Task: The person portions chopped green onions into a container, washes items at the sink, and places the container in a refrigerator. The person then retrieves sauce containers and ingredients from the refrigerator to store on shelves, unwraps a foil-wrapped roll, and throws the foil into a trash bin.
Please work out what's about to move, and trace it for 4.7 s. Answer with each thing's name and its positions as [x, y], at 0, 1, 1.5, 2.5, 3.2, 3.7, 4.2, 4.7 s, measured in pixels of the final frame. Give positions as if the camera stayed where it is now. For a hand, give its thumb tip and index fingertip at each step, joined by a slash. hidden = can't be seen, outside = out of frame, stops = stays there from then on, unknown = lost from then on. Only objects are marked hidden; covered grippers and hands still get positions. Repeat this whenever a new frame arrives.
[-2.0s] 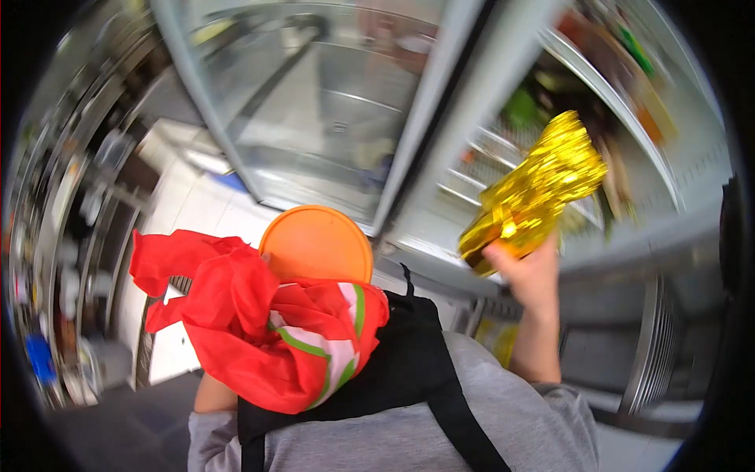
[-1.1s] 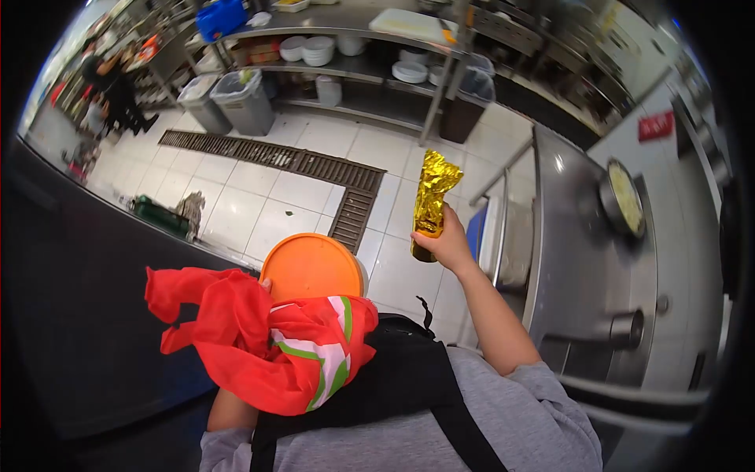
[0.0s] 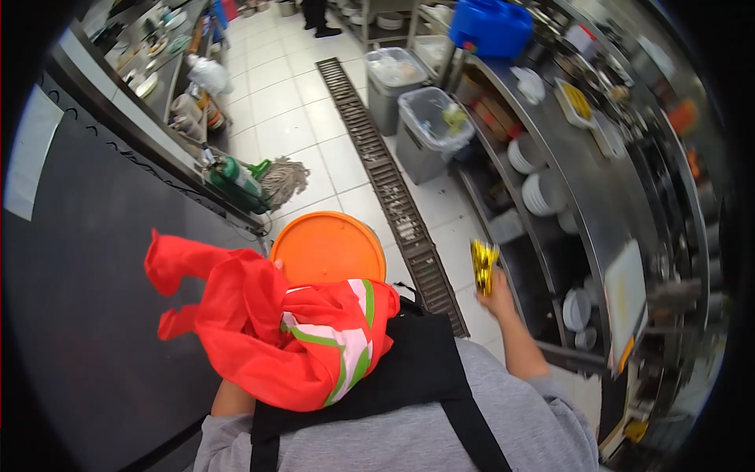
gold foil wrapper: [484, 264] [388, 81] [218, 12] [169, 43] stops
plastic tub with orange lid: hidden hidden hidden [206, 16] [212, 122] [209, 116] stops
red cloth bag with green and white print: hidden hidden hidden [224, 11] [242, 75] [230, 77] [222, 66] [234, 55]
right hand: [477, 295]/[490, 271] [402, 87]/[400, 79] [219, 19]/[218, 12] [214, 21]/[207, 28] [213, 116]/[213, 119] [218, 81]/[230, 89] [222, 67]/[219, 77] [237, 70]/[236, 73]

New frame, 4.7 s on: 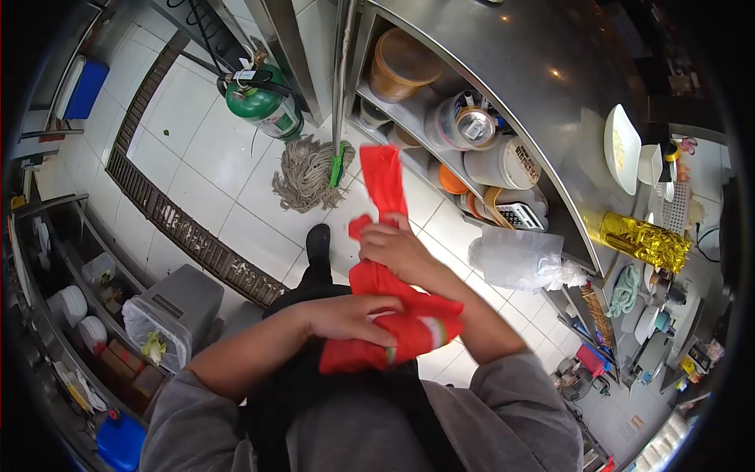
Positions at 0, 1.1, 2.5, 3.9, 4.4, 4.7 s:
gold foil wrapper: [645, 242] [645, 242] [645, 242] [449, 207] [334, 216] [258, 229]
red cloth bag with green and white print: [389, 301] [381, 199] [430, 100] stops
left hand: [391, 346]/[402, 316] [368, 187]/[371, 185] [427, 125]/[408, 120] [378, 188]/[410, 186] [280, 163]/[300, 151] [215, 160]/[237, 156]
right hand: [373, 266]/[368, 259] [385, 200]/[402, 179] [488, 184]/[484, 195] [401, 213]/[434, 172] [331, 192]/[350, 152] [317, 215]/[317, 161]

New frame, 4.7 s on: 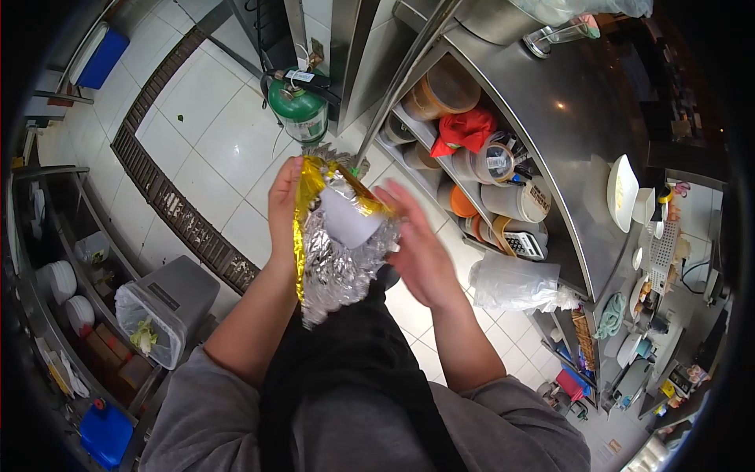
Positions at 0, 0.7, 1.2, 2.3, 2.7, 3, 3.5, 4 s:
gold foil wrapper: [336, 240] [315, 222] [298, 386] [89, 414] [148, 398] [142, 397] [145, 391] hidden
white paper roll: [348, 219] [397, 230] [462, 68] [450, 74] stops
left hand: [290, 163]/[315, 165] [302, 166]/[307, 178] [329, 375]/[340, 339] [155, 355]/[152, 357] [205, 386]/[203, 383] [199, 376]/[197, 374] [210, 364]/[211, 362] [160, 347]/[150, 341]
right hand: [390, 234]/[389, 183] [401, 244]/[388, 221] [436, 84]/[466, 94] [327, 294]/[327, 275] [267, 301]/[266, 289] [278, 304]/[278, 292] [290, 303]/[294, 291] unknown

